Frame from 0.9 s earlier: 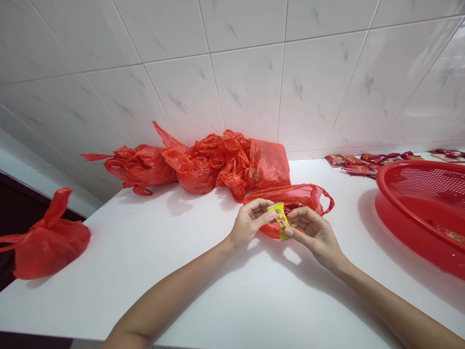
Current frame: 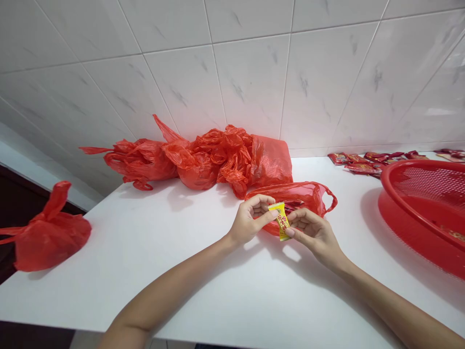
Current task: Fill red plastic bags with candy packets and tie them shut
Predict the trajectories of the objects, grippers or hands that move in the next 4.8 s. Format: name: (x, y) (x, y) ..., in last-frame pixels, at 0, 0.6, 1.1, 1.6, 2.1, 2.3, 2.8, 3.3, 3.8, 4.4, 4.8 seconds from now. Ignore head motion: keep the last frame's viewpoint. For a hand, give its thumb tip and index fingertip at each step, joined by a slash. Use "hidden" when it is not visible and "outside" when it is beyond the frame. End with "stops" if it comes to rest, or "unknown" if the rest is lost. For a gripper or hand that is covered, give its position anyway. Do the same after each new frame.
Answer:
yellow candy packet: (280, 220) (267, 209) (265, 209) (259, 201) hidden hidden hidden hidden hidden hidden hidden
red plastic bag with candy: (296, 200) (296, 200) (286, 210) (286, 194) (272, 208) (271, 216) (262, 220) (247, 195) (265, 196) (273, 190) (259, 192)
left hand: (282, 214)/(276, 205) (263, 206)/(267, 202) (250, 216)/(253, 204) (236, 168)/(235, 155) (263, 158)/(258, 143) (282, 170)/(278, 144) (259, 149)/(252, 139) (201, 129)/(196, 121) (247, 192)/(242, 136) (234, 185)/(236, 187) (203, 133)/(206, 155)
right hand: (286, 229)/(287, 223) (322, 196)/(330, 182) (316, 203)/(322, 201) (337, 156)/(342, 162) (298, 163)/(291, 159) (282, 177)/(272, 178) (259, 197)/(254, 178) (288, 147)/(272, 154) (301, 138)/(288, 147) (309, 137)/(299, 145) (309, 135)/(303, 149)

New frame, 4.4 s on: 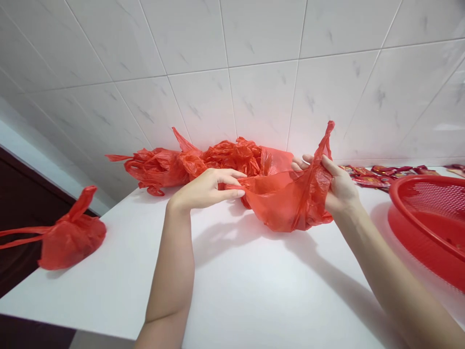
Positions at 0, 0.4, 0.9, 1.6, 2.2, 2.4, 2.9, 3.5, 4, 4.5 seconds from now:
red plastic bag with candy: (287, 201) (276, 203) (278, 214) (283, 229) (276, 239) (278, 235) (284, 221) (287, 222) (292, 225) (287, 221)
left hand: (247, 194)/(249, 196) (225, 148)/(224, 167) (242, 149)/(240, 174) (271, 172)/(270, 170) (275, 176)/(276, 174) (277, 174)/(278, 169) (272, 196)/(268, 186) (277, 201)/(283, 195) (278, 218)/(289, 218) (282, 201)/(283, 175)
right hand: (318, 152)/(308, 159) (318, 150)/(312, 163) (299, 159)/(294, 186) (272, 204)/(278, 210) (263, 216)/(287, 228) (264, 199)/(289, 229) (277, 182)/(290, 215) (279, 176)/(278, 196) (278, 179)/(268, 189) (283, 178)/(278, 196)

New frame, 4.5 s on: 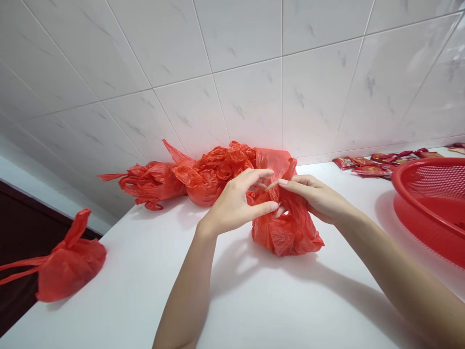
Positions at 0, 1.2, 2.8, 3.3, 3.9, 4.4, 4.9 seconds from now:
red plastic bag with candy: (286, 227) (275, 212) (274, 222) (282, 235) (285, 229) (275, 223) (271, 230)
left hand: (279, 205)/(277, 177) (271, 178)/(274, 171) (259, 174)/(252, 178) (278, 176)/(275, 179) (291, 187)/(288, 190) (270, 170)/(268, 178) (267, 167)/(264, 177)
right hand: (276, 181)/(275, 200) (279, 178)/(264, 180) (312, 249)/(320, 261) (279, 194)/(291, 201) (272, 193)/(291, 200) (285, 217)/(295, 214) (275, 224)/(275, 213)

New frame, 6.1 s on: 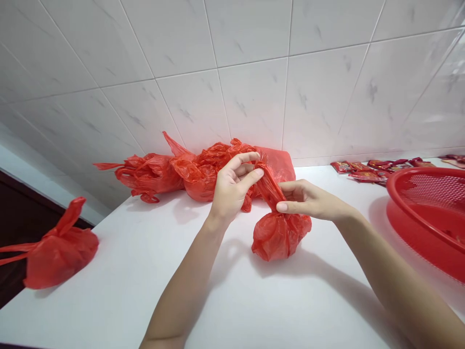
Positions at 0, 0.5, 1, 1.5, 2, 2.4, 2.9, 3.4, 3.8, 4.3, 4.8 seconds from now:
red plastic bag with candy: (280, 233) (288, 232) (287, 235) (290, 240) (282, 235) (283, 220) (284, 219) (282, 222) (284, 220) (282, 217) (278, 222)
left hand: (264, 170)/(261, 157) (261, 168)/(261, 160) (261, 165)/(259, 155) (244, 156)/(239, 146) (260, 167)/(249, 147) (282, 186)/(273, 193) (276, 177)/(274, 187) (281, 190)/(278, 193) (279, 195)/(280, 187) (284, 187)/(282, 185) (270, 167)/(264, 165)
right hand: (275, 211)/(281, 211) (275, 209)/(283, 207) (271, 218)/(280, 208) (273, 226)/(272, 212) (275, 216)/(263, 199) (276, 203)/(284, 186) (277, 197)/(288, 188) (278, 188)/(287, 190) (280, 181)/(284, 187) (280, 180)/(286, 187) (275, 191)/(286, 197)

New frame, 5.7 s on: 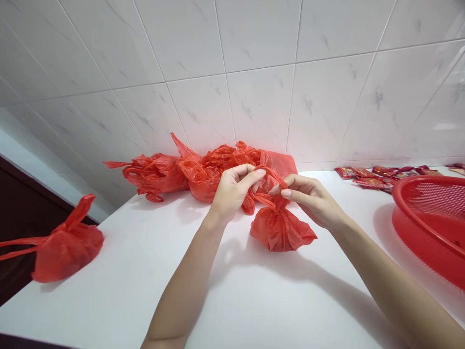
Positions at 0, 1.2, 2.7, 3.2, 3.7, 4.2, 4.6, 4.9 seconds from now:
red plastic bag with candy: (280, 227) (288, 246) (284, 237) (278, 237) (282, 242) (283, 243) (283, 239) (277, 231)
left hand: (266, 170)/(256, 187) (260, 160)/(251, 178) (261, 167)/(258, 184) (264, 175)/(253, 190) (255, 169)/(237, 184) (261, 173)/(240, 186) (262, 179)/(246, 190) (262, 175)/(251, 186)
right hand: (280, 191)/(282, 197) (282, 231)/(276, 217) (276, 224)/(271, 203) (270, 228)/(277, 224) (271, 235)/(282, 228) (268, 228)/(280, 225) (273, 229)/(278, 227) (280, 223)/(269, 213)

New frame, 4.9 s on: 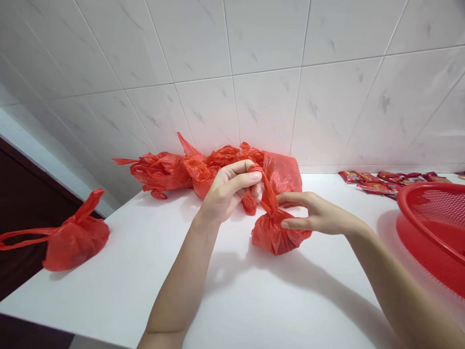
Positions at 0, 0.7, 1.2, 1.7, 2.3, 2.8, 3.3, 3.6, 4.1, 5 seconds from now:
red plastic bag with candy: (278, 232) hidden (114, 211) (106, 210) stops
empty red plastic bag: (245, 154) (245, 154) (245, 154) (245, 154) (249, 168) (250, 154) (282, 183) (295, 167) (300, 173) (281, 175)
left hand: (265, 175)/(254, 185) (111, 141)/(118, 150) unknown
right hand: (282, 223)/(271, 213) (340, 238)/(318, 215) (343, 235)/(321, 213) (311, 241)/(295, 218) (284, 340)/(249, 260) (276, 299)/(253, 264) (284, 194)/(276, 178) (308, 165)/(300, 175) (290, 176)/(282, 180) (341, 149)/(338, 152)

